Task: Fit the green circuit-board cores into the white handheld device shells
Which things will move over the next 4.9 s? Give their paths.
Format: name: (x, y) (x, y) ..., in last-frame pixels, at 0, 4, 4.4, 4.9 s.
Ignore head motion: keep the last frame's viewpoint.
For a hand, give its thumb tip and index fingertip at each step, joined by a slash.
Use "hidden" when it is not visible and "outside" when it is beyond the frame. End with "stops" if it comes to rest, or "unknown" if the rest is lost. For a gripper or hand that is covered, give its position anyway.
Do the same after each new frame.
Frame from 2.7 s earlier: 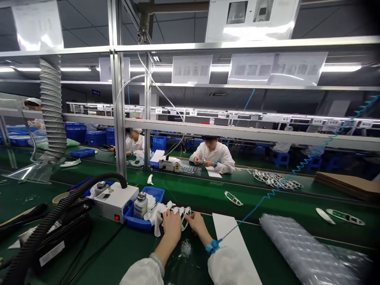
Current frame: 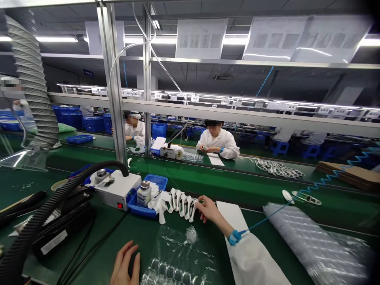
white shell half with green circuit board: (307, 198) (229, 178) (205, 236) outside
white front cover with buttons: (288, 196) (235, 176) (212, 237) outside
right hand: (195, 203)/(196, 201) (233, 180)/(233, 183) (209, 240)/(202, 247) outside

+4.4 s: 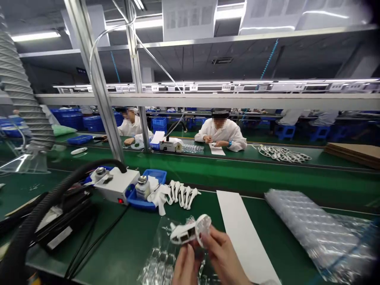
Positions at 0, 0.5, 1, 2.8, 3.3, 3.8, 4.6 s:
white shell half with green circuit board: (184, 234) (170, 283) outside hidden hidden outside outside
white front cover with buttons: (202, 229) outside outside hidden hidden outside outside
right hand: (202, 231)/(196, 238) outside outside (186, 257)/(187, 267) (189, 257)/(190, 269) (176, 282)/outside outside

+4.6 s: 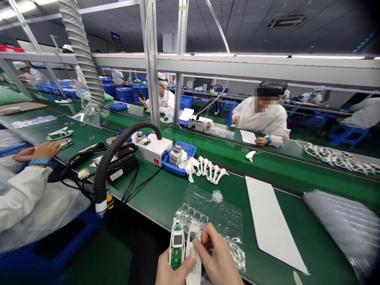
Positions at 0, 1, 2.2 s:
white shell half with green circuit board: (177, 245) (100, 243) (114, 260)
white front cover with buttons: (194, 253) (109, 235) (137, 247)
left hand: (193, 253)/(188, 256) (91, 231)/(109, 235) (105, 243)/(126, 243)
right hand: (194, 237)/(204, 246) (109, 222)/(109, 238) (142, 231)/(131, 256)

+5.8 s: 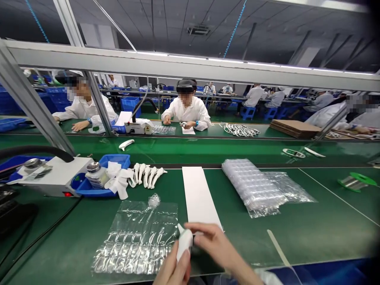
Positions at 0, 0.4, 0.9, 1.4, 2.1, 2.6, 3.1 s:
white shell half with green circuit board: (183, 238) (188, 208) (186, 222) (160, 249) (158, 252) (152, 253) (131, 253)
white front cover with buttons: (186, 239) (191, 210) (187, 223) (161, 249) (159, 253) (156, 254) (133, 253)
right hand: (193, 230)/(187, 225) (204, 196)/(203, 199) (205, 197)/(208, 204) (166, 227)/(168, 239) (164, 228)/(165, 240) (159, 229)/(161, 231) (135, 264)/(140, 266)

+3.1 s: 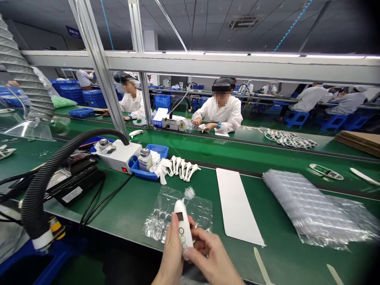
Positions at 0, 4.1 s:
left hand: (175, 212)/(193, 223) (141, 202)/(142, 203)
right hand: (187, 239)/(188, 243) (238, 173)/(237, 172)

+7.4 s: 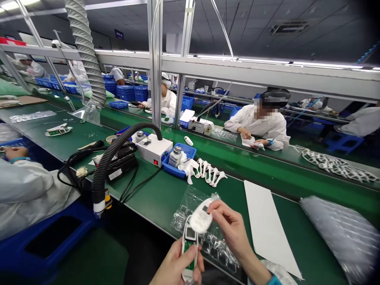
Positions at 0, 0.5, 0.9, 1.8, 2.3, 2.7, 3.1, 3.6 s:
white shell half with green circuit board: (189, 249) (182, 241) (187, 248) (165, 235) (168, 237) (175, 239) (175, 239) (169, 241)
white front cover with buttons: (203, 215) (196, 251) (200, 270) (180, 243) (183, 245) (190, 248) (191, 248) (184, 250)
left hand: (196, 242)/(199, 248) (197, 250)/(192, 248) (198, 257)/(198, 253) (182, 240)/(177, 243) (185, 242)/(180, 245) (191, 246)/(186, 248) (192, 245)/(187, 246) (185, 245)/(181, 249)
right hand: (212, 214)/(215, 227) (205, 238)/(204, 241) (197, 235)/(196, 243) (209, 215)/(208, 221) (209, 219)/(210, 228) (197, 225)/(199, 235) (198, 227)/(199, 235) (185, 234)/(192, 235)

